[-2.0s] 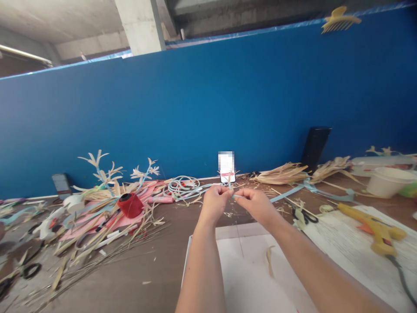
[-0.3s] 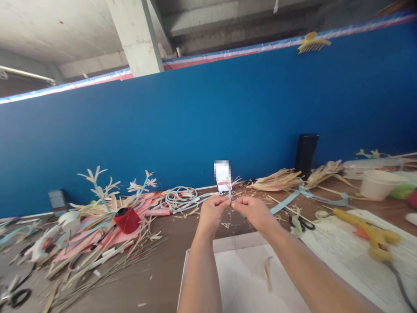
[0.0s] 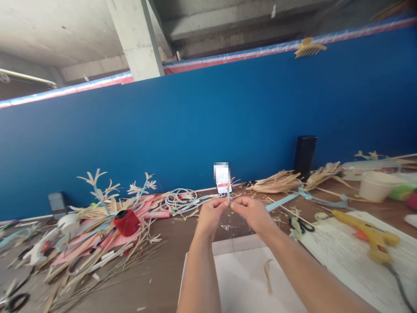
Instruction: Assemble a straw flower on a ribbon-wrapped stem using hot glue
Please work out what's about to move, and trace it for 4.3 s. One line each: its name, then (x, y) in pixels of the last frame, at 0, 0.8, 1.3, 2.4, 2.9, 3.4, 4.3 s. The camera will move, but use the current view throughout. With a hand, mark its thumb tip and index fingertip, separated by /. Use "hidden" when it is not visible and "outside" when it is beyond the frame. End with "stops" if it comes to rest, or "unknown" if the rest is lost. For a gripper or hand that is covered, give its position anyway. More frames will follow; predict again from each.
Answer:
small straw petal sprig: hidden hidden hidden hidden hidden (173, 218) (173, 188)
right hand: (232, 203)/(234, 209) (231, 204)/(231, 209) (231, 202)/(229, 200) (234, 202)/(233, 203) (235, 204)/(233, 207) stops

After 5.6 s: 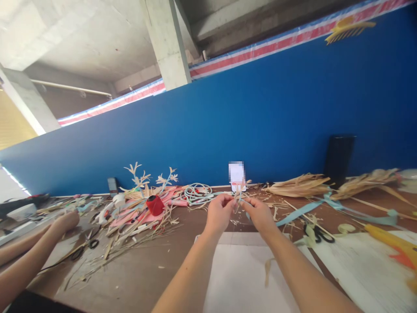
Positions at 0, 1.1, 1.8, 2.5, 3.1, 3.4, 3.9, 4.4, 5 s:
straw flower on ribbon-wrapped wire stem: (240, 199) (238, 201) (242, 200) (239, 200) (234, 204) stops
long light blue ribbon: (296, 214) (296, 212) (294, 211) (292, 212) (288, 212) (288, 212) (287, 211) (285, 211) (289, 209)
small straw petal sprig: (233, 195) (228, 195) (228, 201) (229, 207) hidden hidden hidden hidden (233, 219)
left hand: (235, 201)/(235, 202) (231, 203)/(231, 202) (229, 208)/(231, 206) (227, 215)/(227, 215) (232, 205)/(235, 203) (232, 206)/(234, 204) (232, 207)/(235, 205) stops
right hand: (242, 202)/(240, 205) (240, 203)/(239, 205) (242, 200)/(244, 202) (240, 202)/(241, 206) (235, 205)/(235, 209) (235, 207)/(233, 209) (235, 208)/(231, 208) (235, 206)/(231, 209) (240, 205)/(240, 206)

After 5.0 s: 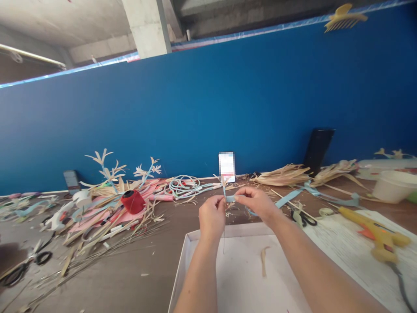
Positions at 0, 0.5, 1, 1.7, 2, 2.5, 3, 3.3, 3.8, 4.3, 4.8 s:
long light blue ribbon: (287, 198) (287, 199) (260, 219) (264, 217) (264, 217) (268, 213) (270, 212) (262, 215) (258, 217) stops
yellow hot glue gun: (377, 231) (377, 231) (377, 231) (377, 231) (374, 229) (411, 205) (297, 186) (268, 195) (264, 197) (260, 196) (259, 195)
right hand: (236, 196)/(235, 198) (237, 195)/(236, 197) (246, 183)/(243, 178) (398, 230)/outside (362, 234)/(388, 257) (396, 224)/(398, 220) (291, 211)/(291, 207) (270, 212)/(276, 224) (264, 209)/(259, 210) (258, 209)/(262, 219) (257, 209)/(267, 221)

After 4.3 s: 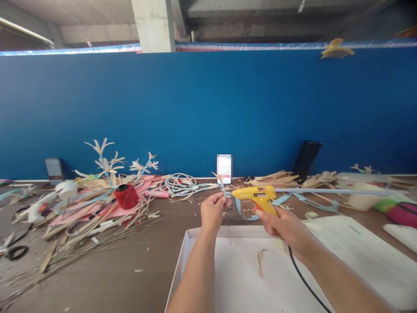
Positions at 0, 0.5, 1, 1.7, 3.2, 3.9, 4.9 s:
straw flower on ribbon-wrapped wire stem: (224, 193) (225, 193) (225, 194) (225, 193) (215, 189) stops
long light blue ribbon: (253, 217) (253, 218) (253, 217) (253, 217) (269, 208) (272, 205) (239, 196)
yellow hot glue gun: (259, 196) (259, 195) (259, 195) (258, 196) (356, 234) (340, 233) (340, 233)
left hand: (225, 196)/(226, 193) (226, 196)/(227, 192) (226, 196)/(227, 192) (227, 196)/(227, 193) (218, 192)/(217, 188) stops
right hand: (257, 208)/(259, 217) (256, 208)/(264, 219) (256, 207)/(267, 220) (256, 207)/(265, 220) (353, 235)/(357, 251) (230, 211)/(228, 212) (252, 213)/(249, 219)

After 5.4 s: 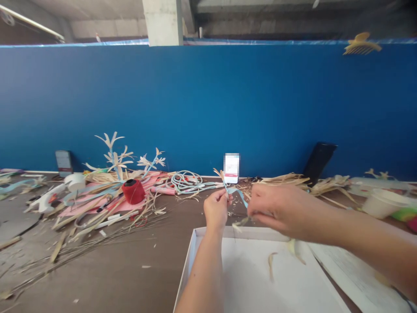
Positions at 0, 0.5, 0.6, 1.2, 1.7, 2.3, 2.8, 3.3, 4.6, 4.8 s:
long light blue ribbon: (243, 198) (271, 218) (271, 218) (271, 218) (267, 218) (267, 219) (248, 207) stops
small straw petal sprig: (240, 199) (238, 181) (238, 181) (242, 179) (255, 185) (260, 186) (265, 189) (263, 190) (256, 184) (256, 182)
left hand: (227, 193)/(229, 189) (235, 195)/(236, 192) (236, 195)/(237, 193) (233, 196)/(234, 192) stops

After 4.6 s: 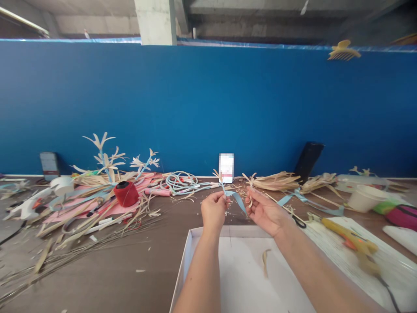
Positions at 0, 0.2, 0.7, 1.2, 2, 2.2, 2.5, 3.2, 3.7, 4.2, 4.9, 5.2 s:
long light blue ribbon: (241, 204) (241, 203) (241, 204) (242, 203) (281, 201) (280, 201) (280, 202) stops
small straw petal sprig: (250, 183) (250, 181) (251, 180) (252, 178) (235, 181) (234, 182) (233, 182) (231, 183) (232, 181) stops
right hand: (250, 190)/(249, 188) (249, 189)/(248, 186) (249, 187)/(247, 184) (250, 187)/(248, 184) (233, 191)/(233, 189) stops

